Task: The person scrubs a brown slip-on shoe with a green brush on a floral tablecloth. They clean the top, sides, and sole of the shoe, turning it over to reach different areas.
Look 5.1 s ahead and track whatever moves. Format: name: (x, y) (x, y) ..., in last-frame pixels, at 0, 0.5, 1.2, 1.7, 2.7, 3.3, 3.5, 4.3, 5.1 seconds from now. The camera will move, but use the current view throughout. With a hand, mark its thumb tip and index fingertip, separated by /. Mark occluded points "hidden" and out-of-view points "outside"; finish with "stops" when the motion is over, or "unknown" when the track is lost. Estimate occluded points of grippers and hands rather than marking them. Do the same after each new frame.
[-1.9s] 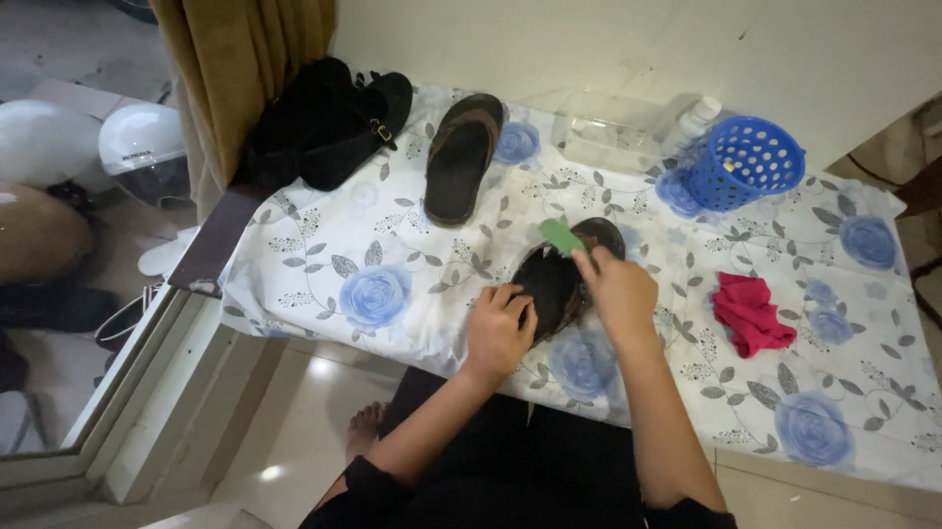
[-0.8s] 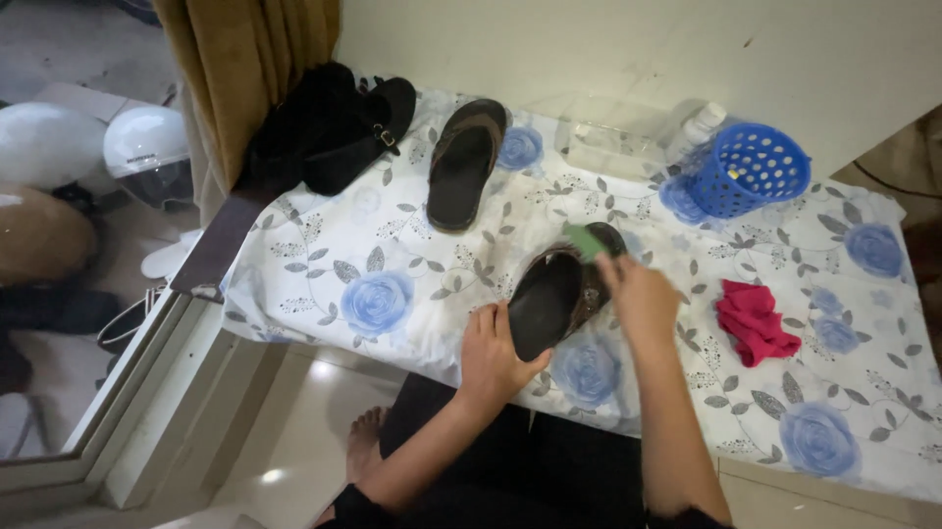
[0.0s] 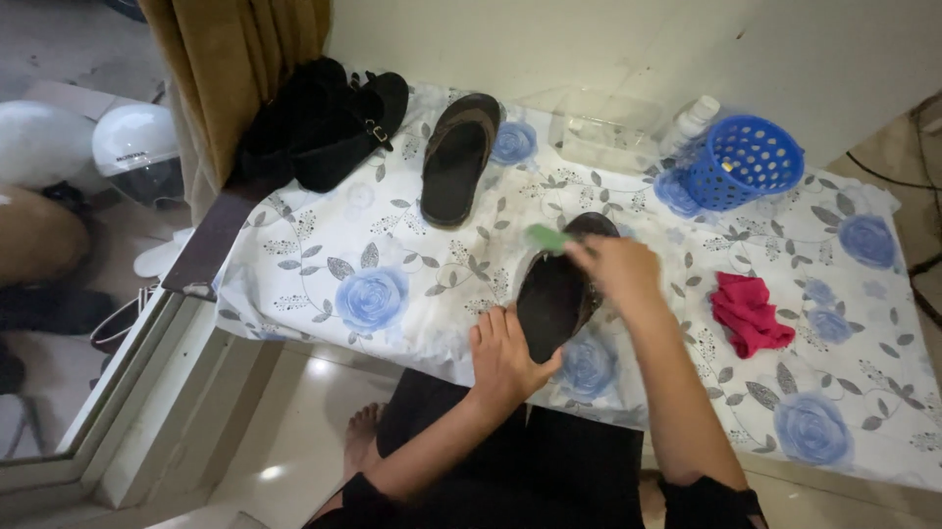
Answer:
green scrub brush: (553, 241) (546, 244) (588, 254) (600, 278) (584, 240) (590, 229) (566, 233) (530, 245) (602, 238)
right hand: (569, 244)/(583, 253) (555, 253)/(578, 257) (591, 273)/(611, 297) (603, 296)/(612, 322) (595, 247)/(613, 268) (604, 232)/(626, 240) (576, 236)/(596, 243) (539, 248)/(562, 250) (606, 252)/(619, 268)

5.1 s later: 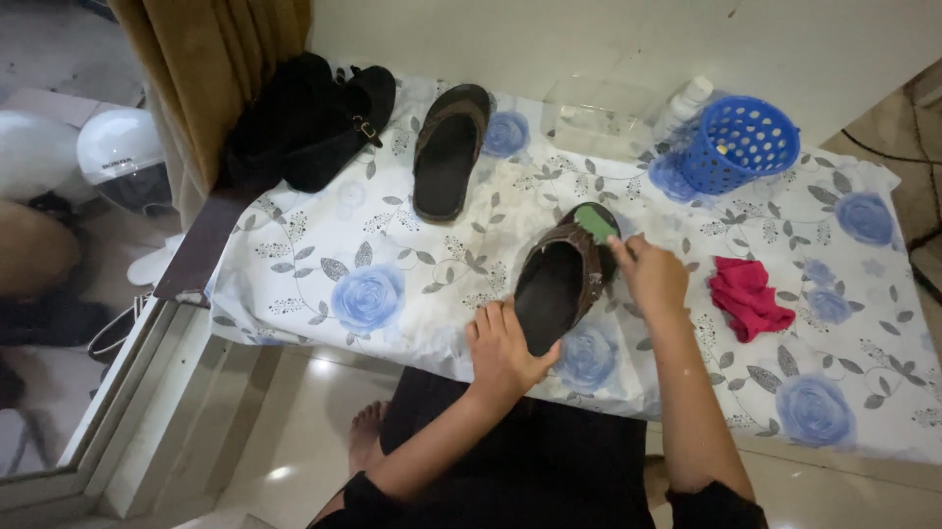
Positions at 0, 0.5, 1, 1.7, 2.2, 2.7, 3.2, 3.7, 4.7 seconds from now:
brown slip-on sandal: (564, 279) (563, 279) (561, 281) (562, 279) (561, 279) (555, 277) (566, 260) (583, 266) (547, 271)
green scrub brush: (599, 228) (599, 233) (598, 227) (599, 241) (592, 236) (552, 242) (530, 257) (569, 269) (578, 249)
left hand: (563, 344)/(510, 303) (565, 343)/(510, 301) (564, 343)/(508, 306) (562, 345)/(508, 308) (560, 345)/(506, 305) (559, 347)/(509, 301) (556, 352)/(509, 300) (544, 341)/(533, 296) (532, 334)/(503, 294)
right hand: (603, 242)/(617, 257) (604, 248)/(616, 265) (609, 238)/(617, 259) (609, 254)/(605, 274) (605, 246)/(617, 266) (554, 259)/(579, 277) (529, 277)/(556, 293) (568, 291)/(597, 310) (581, 270)/(592, 290)

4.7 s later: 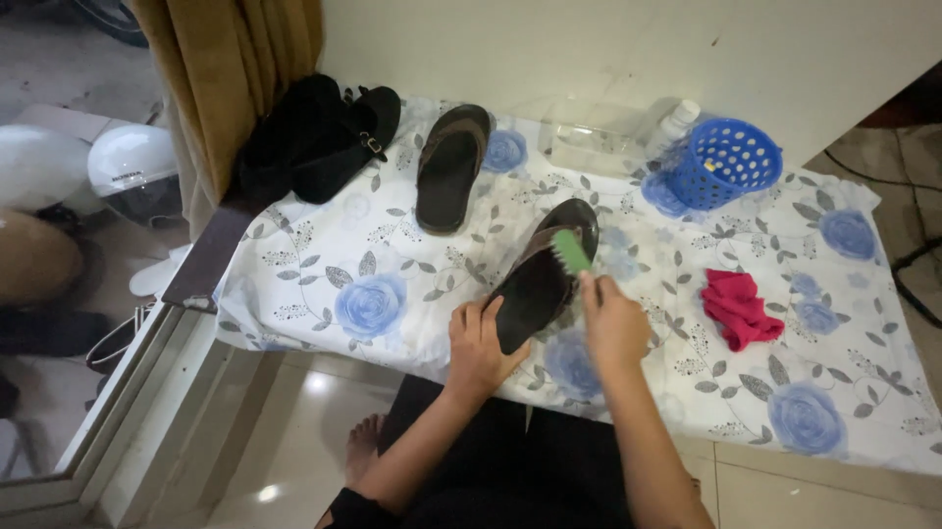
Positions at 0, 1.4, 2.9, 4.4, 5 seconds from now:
green scrub brush: (573, 256) (563, 296) (562, 276) (562, 271) (569, 269)
right hand: (575, 275)/(586, 295) (562, 318)/(574, 340) (556, 296)/(573, 318) (558, 288)/(572, 312) (577, 286)/(573, 307)

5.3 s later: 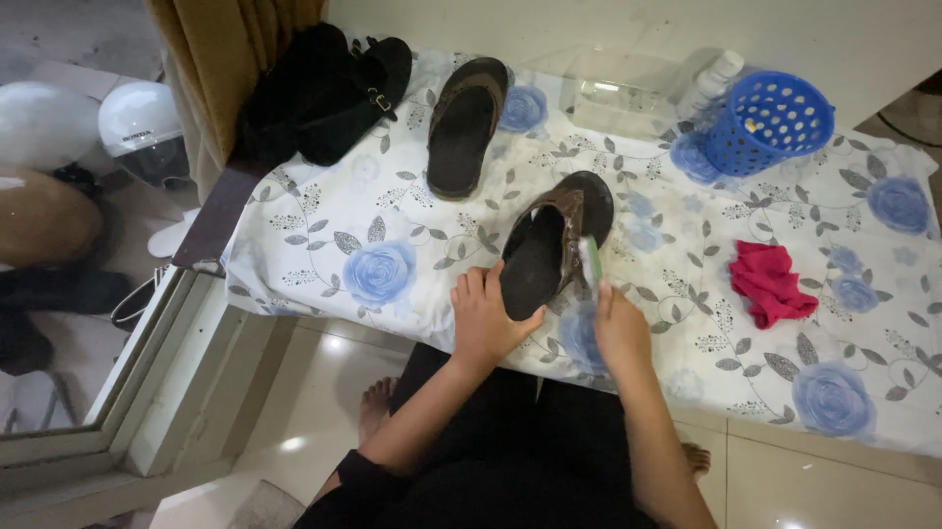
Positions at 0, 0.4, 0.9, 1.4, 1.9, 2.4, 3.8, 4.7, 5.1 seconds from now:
brown slip-on sandal: (551, 244) (551, 244) (553, 246) (552, 245) (552, 244) (552, 243) (543, 218) (536, 215) (533, 212)
green scrub brush: (592, 264) (586, 214) (590, 211) (591, 261) (582, 248) (586, 260) (561, 274) (581, 225) (546, 261)
left hand: (545, 310)/(500, 264) (544, 312)/(499, 266) (543, 312)/(500, 266) (543, 313)/(499, 265) (546, 310)/(499, 265) (545, 311)/(499, 265) (532, 277)/(498, 258) (528, 274)/(498, 257) (514, 269)/(495, 256)
right hand: (597, 286)/(591, 302) (600, 222)/(585, 261) (596, 225)/(586, 266) (594, 286)/(601, 305) (578, 272)/(594, 289) (587, 284)/(596, 304) (559, 303)/(573, 318) (585, 250)/(596, 271) (548, 287)/(565, 306)

